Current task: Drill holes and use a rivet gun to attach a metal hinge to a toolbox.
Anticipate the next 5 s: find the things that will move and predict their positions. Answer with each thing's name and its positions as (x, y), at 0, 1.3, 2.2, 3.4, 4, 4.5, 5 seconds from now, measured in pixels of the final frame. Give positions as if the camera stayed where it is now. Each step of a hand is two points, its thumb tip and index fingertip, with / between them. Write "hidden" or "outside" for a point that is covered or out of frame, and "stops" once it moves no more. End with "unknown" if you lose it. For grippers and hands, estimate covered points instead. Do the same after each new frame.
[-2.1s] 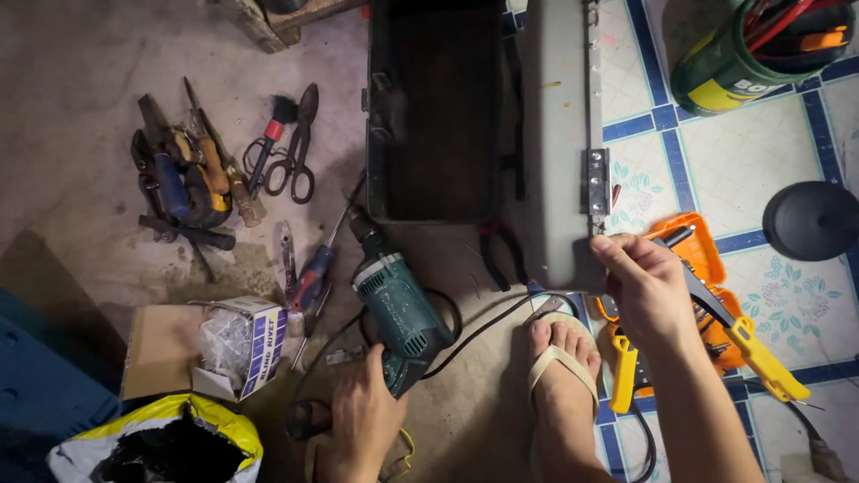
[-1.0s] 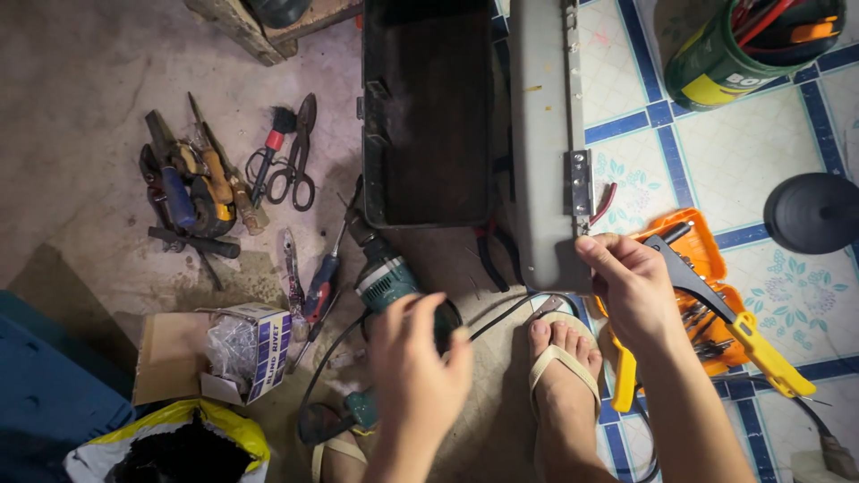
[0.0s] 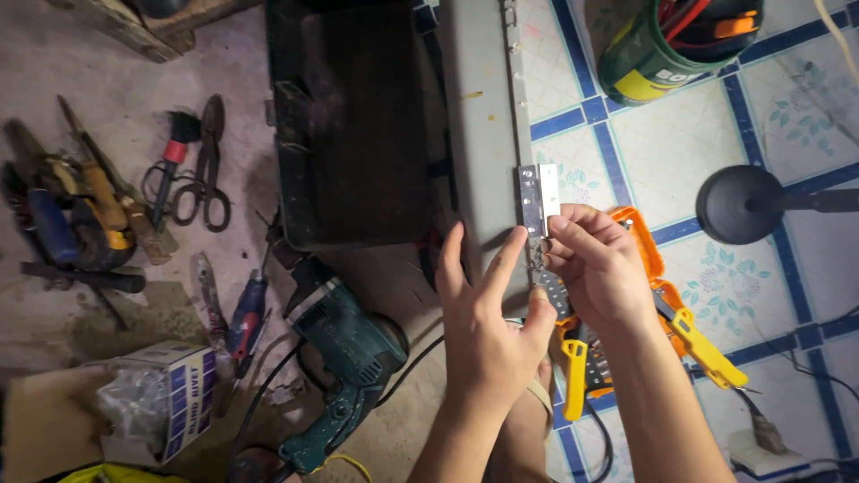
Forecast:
left hand: (541, 297)/(518, 231) (530, 298)/(511, 233) (539, 305)/(509, 233) (536, 312)/(505, 233) (537, 312)/(509, 233) (540, 312)/(512, 234) (559, 315)/(525, 237)
right hand: (565, 221)/(560, 214) (552, 219)/(554, 216) (552, 216)/(548, 216) (547, 218)/(543, 220) (548, 219)/(547, 212) (544, 228)/(540, 219) (561, 278)/(546, 281)

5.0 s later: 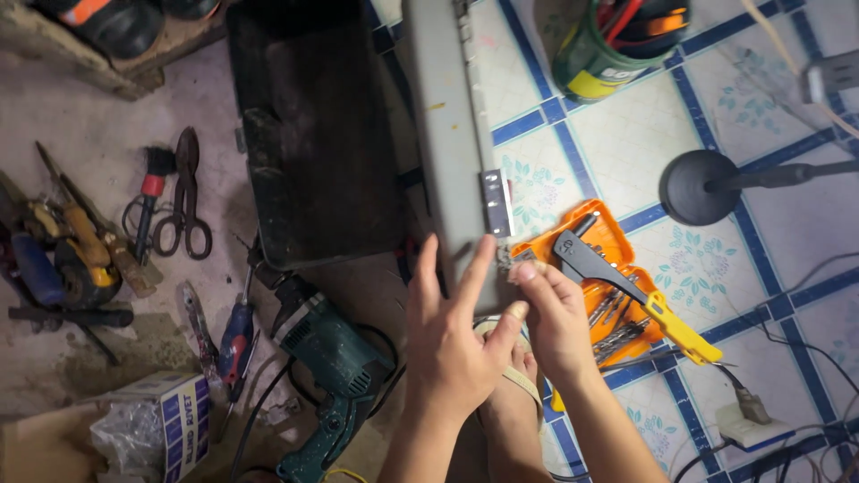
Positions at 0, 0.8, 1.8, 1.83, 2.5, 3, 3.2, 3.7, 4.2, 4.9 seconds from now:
grey toolbox lid: (456, 141) (441, 150) (426, 148) stops
metal hinge: (497, 203) (478, 209) (440, 202) stops
yellow-handled rivet gun: (604, 271) (622, 282) outside outside (604, 435) (565, 471) outside outside outside outside
left hand: (523, 308)/(484, 237) (491, 317)/(479, 274) (501, 424)/(469, 358) (494, 417)/(465, 359) (557, 379)/(537, 369) (508, 372)/(500, 362) (439, 382)/(433, 382) (343, 404)/(340, 405) (333, 428)/(344, 431) (441, 449)/(436, 435)
right hand: (529, 272)/(516, 276) (619, 299)/(636, 278) (528, 474)/(535, 414) (526, 477)/(529, 418) (553, 379)/(539, 367) (559, 342)/(550, 333) (522, 354)/(517, 345) (405, 321)/(407, 315) (381, 352)/(383, 332) (488, 352)/(484, 337)

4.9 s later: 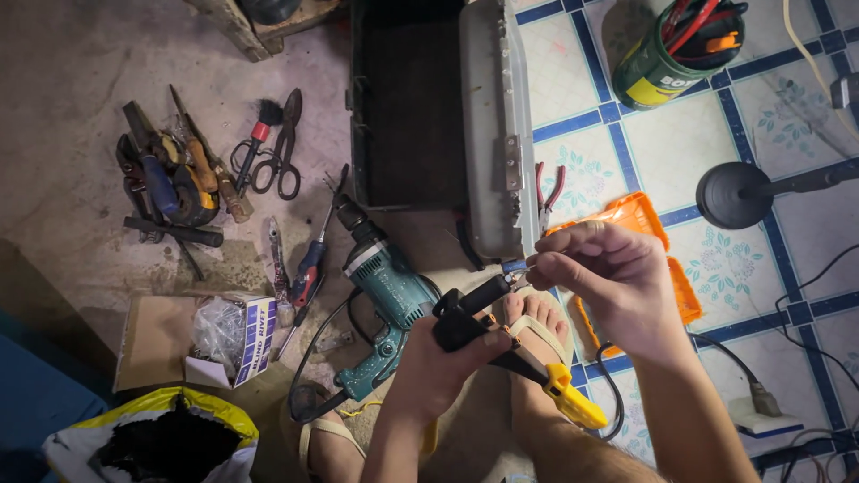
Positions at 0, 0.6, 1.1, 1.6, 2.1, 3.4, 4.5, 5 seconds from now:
yellow-handled rivet gun: (494, 346) (508, 345) (519, 343) (518, 335) (517, 318) (473, 299) (464, 286) (460, 280)
blind rivet: (525, 272) (547, 274) (556, 267) (536, 262) (511, 248) (466, 210) hidden hidden
left hand: (502, 343)/(495, 339) (519, 341)/(509, 340) (530, 337)/(515, 334) (530, 332)/(519, 321) (533, 318)/(533, 307) (475, 278)/(483, 281) (434, 317)/(442, 279) (446, 380)/(445, 308)
right hand: (554, 261)/(552, 250) (574, 265)/(574, 252) (591, 256)/(592, 246) (550, 267)/(533, 233) (559, 321)/(558, 339) (484, 365)/(497, 283) (435, 335)/(486, 252) (432, 324)/(462, 279)

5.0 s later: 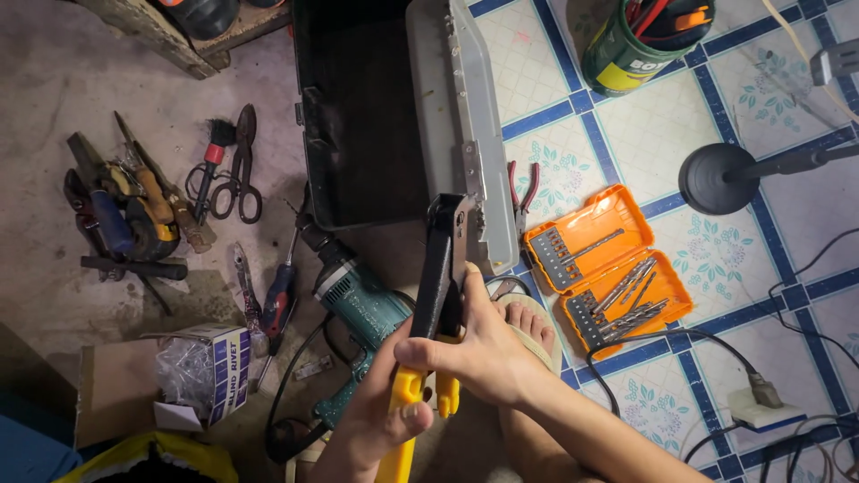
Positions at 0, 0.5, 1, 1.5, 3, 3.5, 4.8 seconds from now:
grey toolbox lid: (459, 129) (459, 129) (459, 129) (468, 133) (472, 137) (472, 136) (497, 130)
metal hinge: (474, 170) (474, 170) (474, 170) (470, 172) (445, 171) (448, 173) (503, 180)
yellow-handled rivet gun: (435, 295) (431, 277) (433, 281) (437, 280) (408, 266) (410, 261) (477, 283)
left hand: (422, 409)/(426, 321) (396, 390)/(381, 381) (417, 396)/(418, 358) (441, 369)/(451, 364) (393, 337)/(408, 330) (394, 346)/(428, 309) (489, 381)/(496, 360)
right hand: (405, 349)/(440, 291) (402, 303)/(457, 246) (398, 305)/(450, 251) (416, 297)/(427, 268) (453, 252)/(413, 290) (449, 251)/(416, 290) (515, 259)/(478, 273)

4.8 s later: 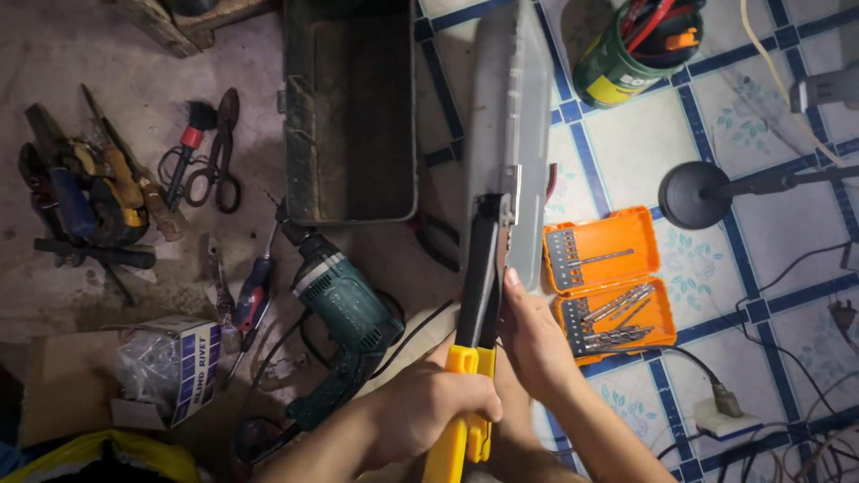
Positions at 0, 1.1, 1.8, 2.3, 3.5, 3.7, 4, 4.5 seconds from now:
grey toolbox lid: (509, 141) (484, 182) (503, 190) (499, 170) (499, 170) (507, 175) (503, 170) (509, 163)
metal hinge: (513, 193) (500, 234) (513, 248) (504, 226) (499, 225) (505, 232) (499, 226) (509, 215)
yellow-handled rivet gun: (482, 298) (478, 379) (482, 380) (467, 359) (441, 359) (446, 351) (443, 330) (455, 339)
left hand: (496, 403)/(500, 379) outside outside/(506, 439) (476, 477)/(490, 395) outside/(456, 430) outside (434, 466)/(431, 451) outside/(493, 459)
right hand: (519, 274)/(480, 286) (474, 311)/(485, 275) (457, 453)/(459, 376) (438, 427)/(448, 357) (453, 467)/(424, 373) (439, 460)/(413, 380) (421, 454)/(397, 386) (469, 383)/(421, 343)

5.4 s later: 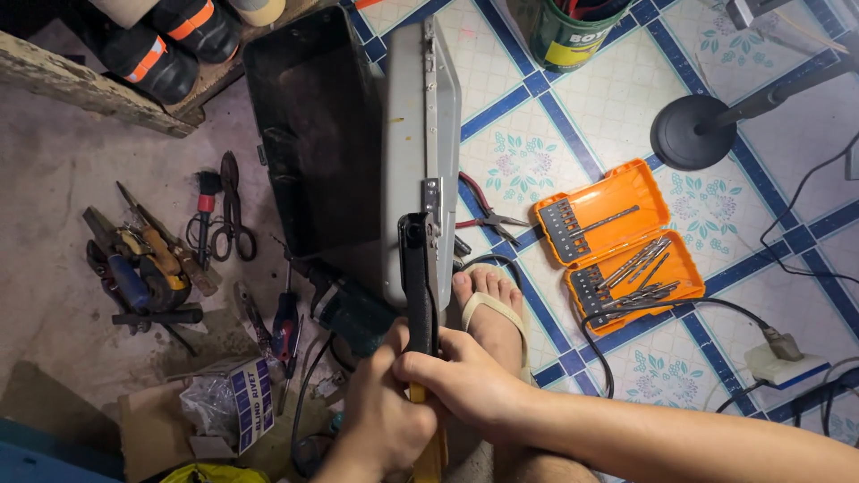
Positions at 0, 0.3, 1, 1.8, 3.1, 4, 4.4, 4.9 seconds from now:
grey toolbox lid: (420, 158) (417, 166) (417, 172) (416, 167) (403, 175) (441, 200) (449, 187) (417, 179)
metal hinge: (432, 201) (432, 209) (429, 215) (428, 209) (422, 214) (440, 243) (455, 229) (429, 220)
yellow-handled rivet gun: (420, 311) (417, 321) (394, 307) (403, 313) (421, 317) (403, 333) (421, 323) (409, 331)
left hand: (432, 385)/(428, 346) (434, 394)/(423, 367) (388, 378)/(378, 402) (425, 391)/(376, 352) (432, 448)/(422, 395) (410, 442)/(412, 449) (439, 413)/(405, 416) (434, 445)/(444, 426)
right hand: (401, 362)/(396, 362) (394, 374)/(393, 367) (395, 403)/(388, 390) (425, 338)/(381, 370) (402, 369)/(398, 366) (412, 412)/(408, 384) (412, 383)/(398, 362) (389, 372)/(426, 343)

